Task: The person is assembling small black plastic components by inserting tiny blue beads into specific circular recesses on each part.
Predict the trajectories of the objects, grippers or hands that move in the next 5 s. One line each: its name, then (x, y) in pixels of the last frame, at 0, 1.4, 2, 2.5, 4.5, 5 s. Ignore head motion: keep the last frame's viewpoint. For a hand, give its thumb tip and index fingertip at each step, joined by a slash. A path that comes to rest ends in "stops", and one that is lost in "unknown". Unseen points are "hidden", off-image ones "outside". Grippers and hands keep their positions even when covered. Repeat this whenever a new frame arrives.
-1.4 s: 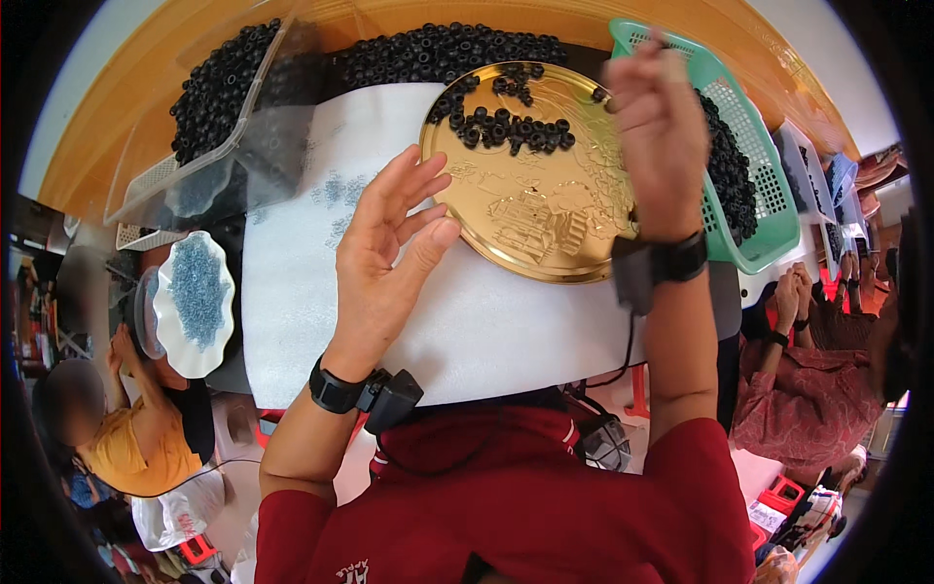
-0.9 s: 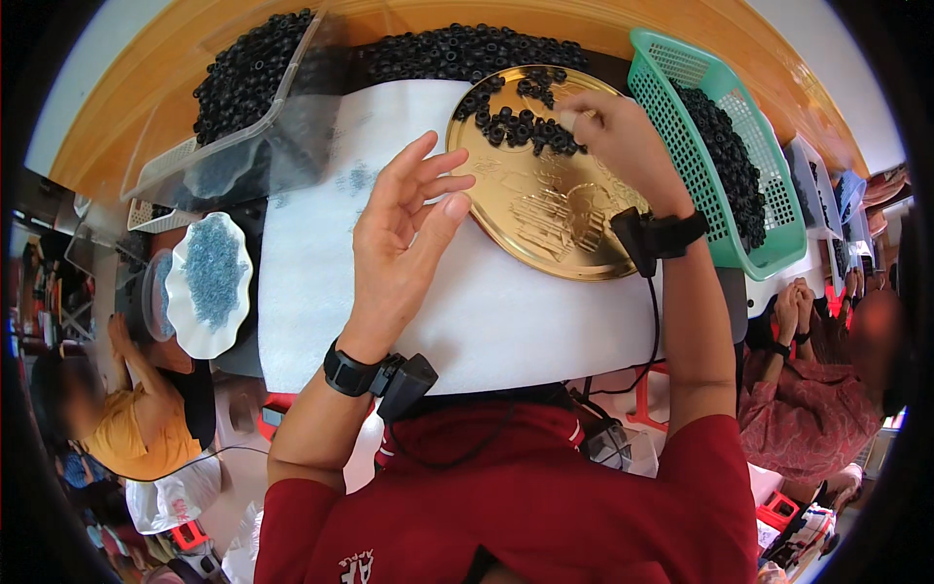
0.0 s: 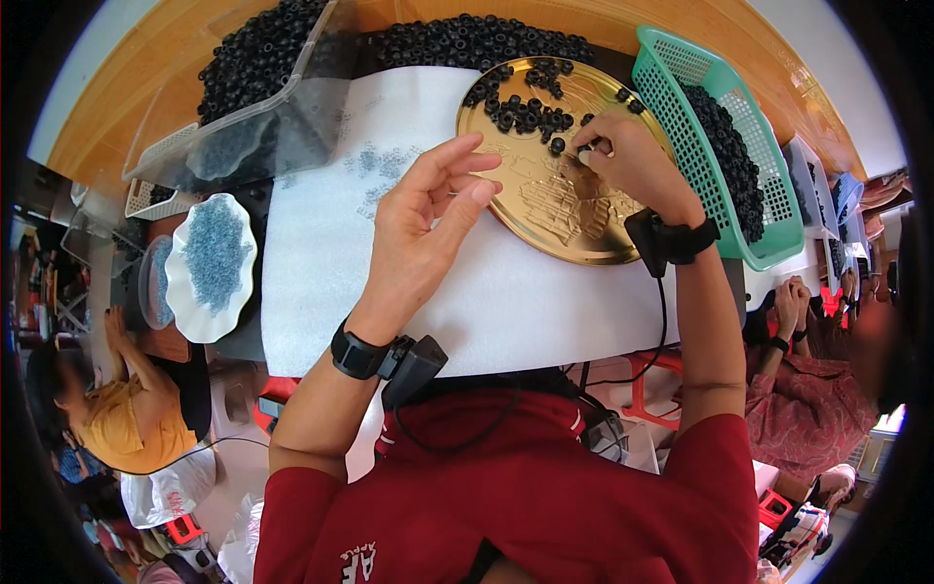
black round plastic housing: (587, 147) (349, 258) (313, 254) (314, 255) (487, 209) (484, 210)
left hand: (487, 186)/(479, 137) (351, 269)/(341, 247) (303, 265)/(308, 240) (306, 267)/(310, 241) (476, 210)/(486, 195) (473, 216)/(484, 198)
right hand: (597, 154)/(582, 146) (431, 170)/(434, 170) (398, 213)/(397, 205) (398, 215)/(400, 209) (576, 148)/(566, 145) (554, 130)/(548, 125)

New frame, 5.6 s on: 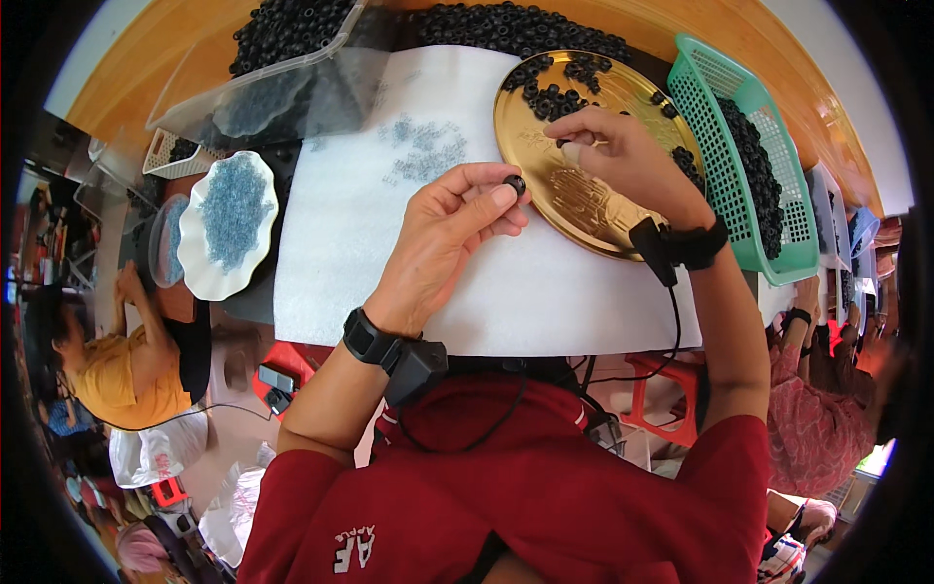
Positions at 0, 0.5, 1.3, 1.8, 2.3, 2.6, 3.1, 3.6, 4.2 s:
small black plastic insert: (562, 142) (539, 157) (535, 159) (536, 152) (521, 169) (523, 176) (532, 181) (528, 185) (536, 170)
left hand: (505, 190)/(516, 175) (492, 180)/(505, 155) (498, 185)/(510, 161) (495, 185)/(508, 161) (501, 189)/(509, 169) (502, 188)/(515, 169) stops
right hand: (576, 154)/(556, 139) (560, 162)/(535, 143) (551, 158)/(537, 149) (555, 157)/(537, 146) (540, 170)/(521, 161) (544, 178)/(527, 165) (553, 189)/(532, 166) (550, 193)/(525, 172) (551, 179)/(533, 160)

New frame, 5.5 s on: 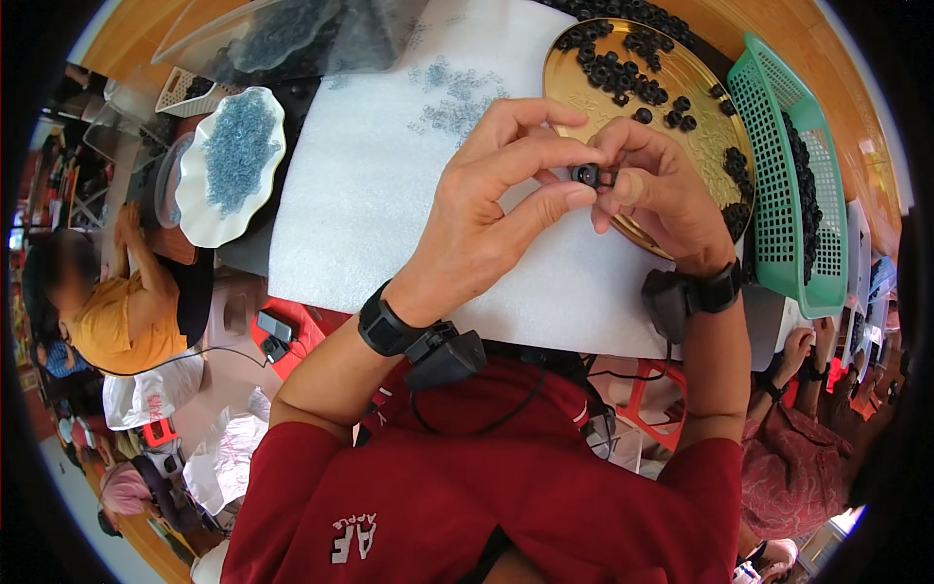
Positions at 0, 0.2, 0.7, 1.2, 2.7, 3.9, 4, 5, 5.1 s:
black round plastic housing: (585, 175) (594, 185) (599, 210) (835, 107) hidden hidden hidden hidden hidden
small black plastic insert: (606, 178) (615, 190) (610, 212) (836, 116) hidden hidden hidden hidden hidden
black round plastic housing: (642, 115) (642, 115) (642, 115) (642, 115) (573, 134) (382, 190) (382, 189) (414, 171) (438, 164)
tiny translucent blue bead: hidden hidden hidden hidden hidden hidden hidden (431, 115) (454, 117)
left hand: (577, 199)/(596, 159) (584, 203)/(608, 163) (587, 223)/(624, 192) (570, 174)/(571, 98) (555, 162)/(555, 123) (374, 208)/(364, 177) (375, 207)/(365, 176) (404, 186)/(404, 153) (427, 183)/(428, 148)
right hand: (619, 181)/(597, 160) (622, 193)/(584, 169) (611, 224)/(572, 184) (841, 136)/(819, 89) (604, 138)/(569, 119) (449, 121)/(448, 113) (446, 121)/(443, 112) (451, 133)/(430, 108) (474, 127)/(460, 110)

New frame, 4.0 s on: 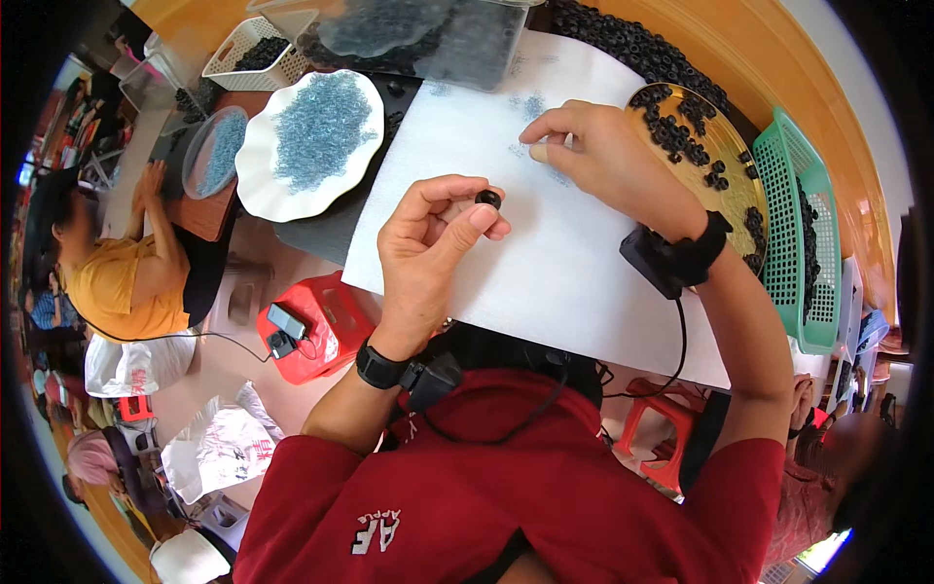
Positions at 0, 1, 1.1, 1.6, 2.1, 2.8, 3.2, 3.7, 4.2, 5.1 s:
black round plastic housing: (489, 199) (522, 189) (548, 187) (634, 191) (649, 202) (647, 218) (641, 187) (648, 190) (641, 185) (635, 174)
small black plastic insert: (674, 156) (674, 156) (674, 156) (674, 156) (674, 156) (672, 147) (670, 142) (660, 156) (659, 182) (648, 166)
tiny translucent blue bead: hidden (552, 144) (577, 151) hidden hidden hidden hidden hidden hidden hidden
left hand: (484, 214)/(477, 183) (519, 200)/(516, 171) (543, 201)/(542, 172) (631, 199)/(632, 173) (645, 207)/(649, 191) (645, 225)/(648, 209) (637, 193)/(643, 177) (643, 203)/(651, 174) (637, 194)/(642, 172) (634, 191)/(637, 157)
right hand: (542, 150)/(535, 141) (568, 163)/(549, 137) (596, 164)/(578, 146) (657, 218)/(655, 173) (763, 137)/(750, 124) (671, 167)/(668, 158) (688, 161)/(668, 142) (680, 168)/(657, 150) (675, 190)/(660, 166) (666, 177)/(655, 157)

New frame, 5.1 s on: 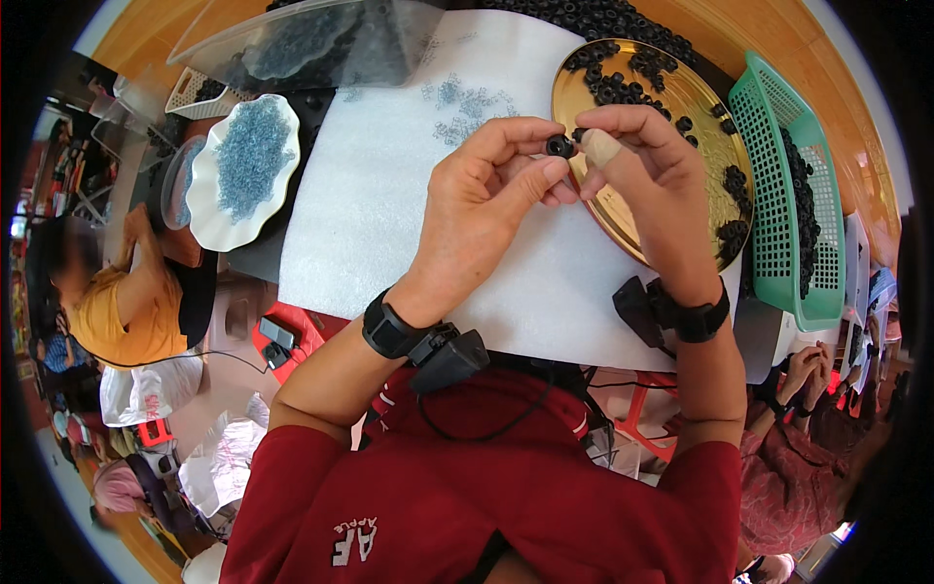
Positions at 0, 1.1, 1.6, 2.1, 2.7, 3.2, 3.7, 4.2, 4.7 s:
black round plastic housing: (559, 147) (558, 152) (565, 154) (576, 167) (586, 191) (569, 180) hidden hidden hidden
small black plastic insert: (579, 136) (573, 153) (585, 150) (592, 168) (605, 190) (580, 180) hidden hidden hidden
black round plastic housing: hidden hidden hidden hidden hidden hidden (708, 145) (703, 145) (641, 148)
left hand: (558, 168)/(561, 127) (560, 172)/(564, 138) (565, 174)/(571, 139) (568, 187)/(576, 150) (578, 211)/(603, 170) (566, 197)/(590, 167) (562, 178)/(570, 113) (564, 186)/(576, 142) (567, 186)/(583, 137)
right hand: (597, 145)/(583, 123) (593, 156)/(578, 139) (610, 151)/(590, 138) (613, 167)/(592, 152) (619, 179)/(566, 184) (593, 164)/(545, 168) (864, 173)/(848, 127) (697, 150)/(696, 137) (651, 156)/(610, 141)

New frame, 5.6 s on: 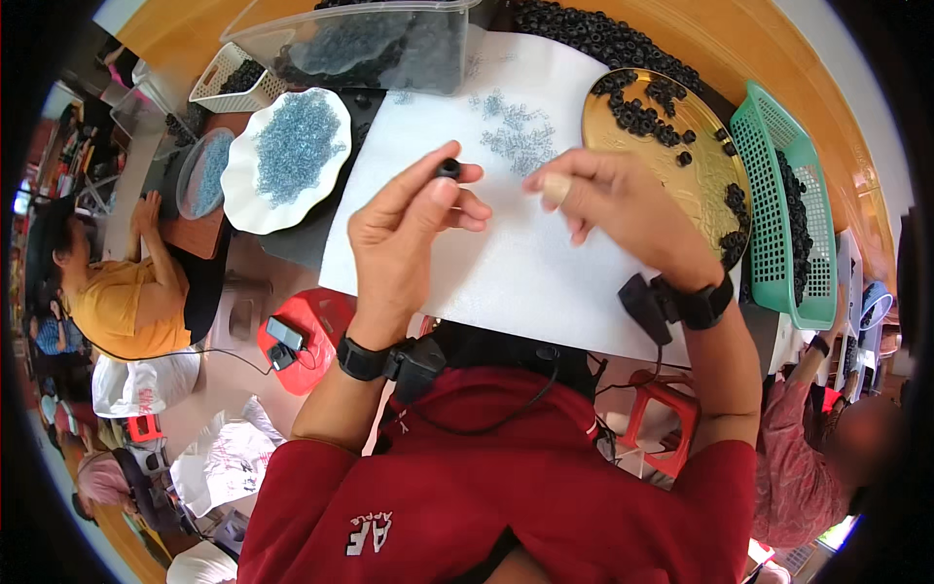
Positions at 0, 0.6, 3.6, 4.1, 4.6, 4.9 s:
black round plastic housing: (448, 169) (415, 170) hidden (438, 175) (502, 177) (513, 178)
tiny translucent blue bead: hidden hidden hidden (536, 169) (553, 173) (565, 171)
left hand: (449, 189)/(455, 148) (415, 182)/(411, 158) unknown
right hand: (538, 202)/(525, 218) (519, 148)/(515, 144) (521, 165)/(507, 164) (552, 174)/(541, 165) (568, 187)/(560, 174) (580, 180)/(569, 166)

